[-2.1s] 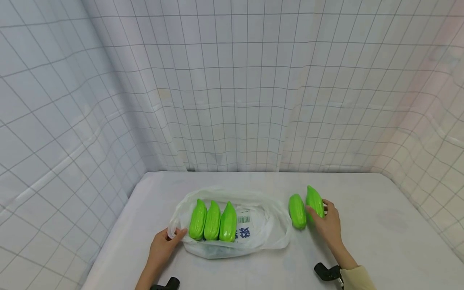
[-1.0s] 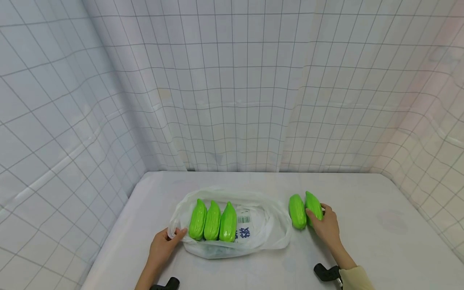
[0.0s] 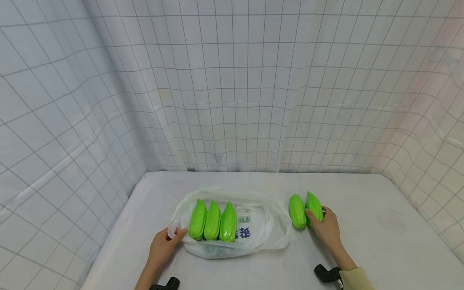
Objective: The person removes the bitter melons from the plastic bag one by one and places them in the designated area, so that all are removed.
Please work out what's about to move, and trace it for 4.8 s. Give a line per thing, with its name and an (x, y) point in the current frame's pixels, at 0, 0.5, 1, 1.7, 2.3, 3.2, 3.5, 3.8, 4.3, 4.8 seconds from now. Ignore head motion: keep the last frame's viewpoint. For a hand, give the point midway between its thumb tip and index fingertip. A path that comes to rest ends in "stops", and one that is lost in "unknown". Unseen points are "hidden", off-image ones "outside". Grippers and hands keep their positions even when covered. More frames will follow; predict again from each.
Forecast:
right hand: (308, 209) (308, 210) (309, 210) (311, 207) (312, 202) (302, 197) (293, 198) (285, 199) (273, 200) (263, 200)

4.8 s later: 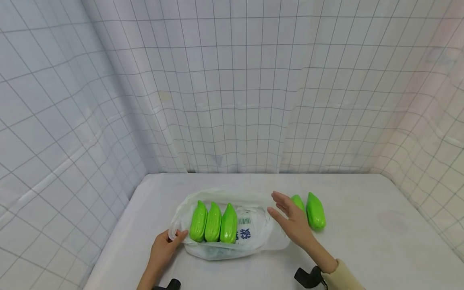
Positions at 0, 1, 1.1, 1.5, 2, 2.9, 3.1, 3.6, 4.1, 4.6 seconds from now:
right hand: (264, 201) (245, 203) (244, 203) (237, 204) (231, 205) (226, 209) (225, 210) (224, 212) stops

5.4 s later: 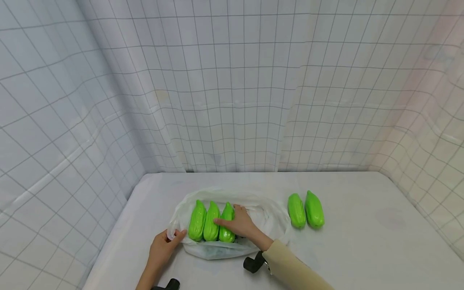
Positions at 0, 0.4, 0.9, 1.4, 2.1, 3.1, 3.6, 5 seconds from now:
green bitter melon: (227, 223) (228, 224) (228, 223) (229, 224) (230, 223) (234, 221) (237, 218) (246, 211)
right hand: (218, 212) (218, 211) (219, 212) (220, 213) (222, 212) (226, 208) (228, 204) (237, 196)

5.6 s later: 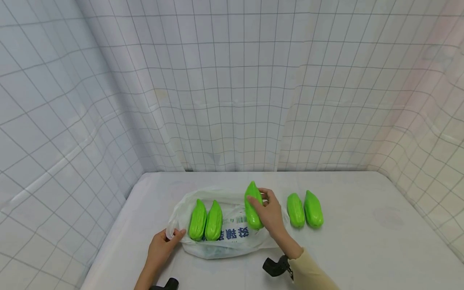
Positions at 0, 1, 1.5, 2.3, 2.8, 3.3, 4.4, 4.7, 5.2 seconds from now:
green bitter melon: (254, 206) (270, 201) (279, 198) (294, 195) (304, 193) (313, 194) (328, 198) (329, 200) (329, 201)
right hand: (245, 192) (262, 188) (272, 185) (289, 183) (297, 181) (309, 183) (323, 187) (324, 189) (323, 192)

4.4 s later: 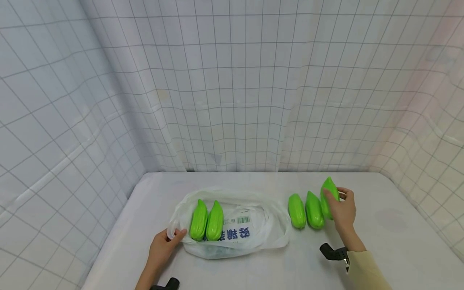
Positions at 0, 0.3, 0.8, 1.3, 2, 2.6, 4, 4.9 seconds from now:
right hand: (325, 188) (326, 190) (325, 193) (323, 195) (322, 196) (320, 197) (322, 198) (320, 191)

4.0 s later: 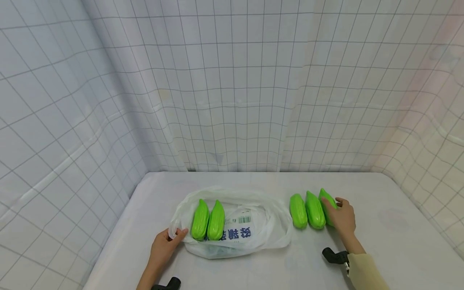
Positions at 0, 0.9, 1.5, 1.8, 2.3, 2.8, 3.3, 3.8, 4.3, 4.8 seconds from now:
right hand: (324, 198) (322, 191) (304, 187) (292, 186) (273, 188) (253, 193) (235, 199) (222, 205) (214, 204) (214, 207)

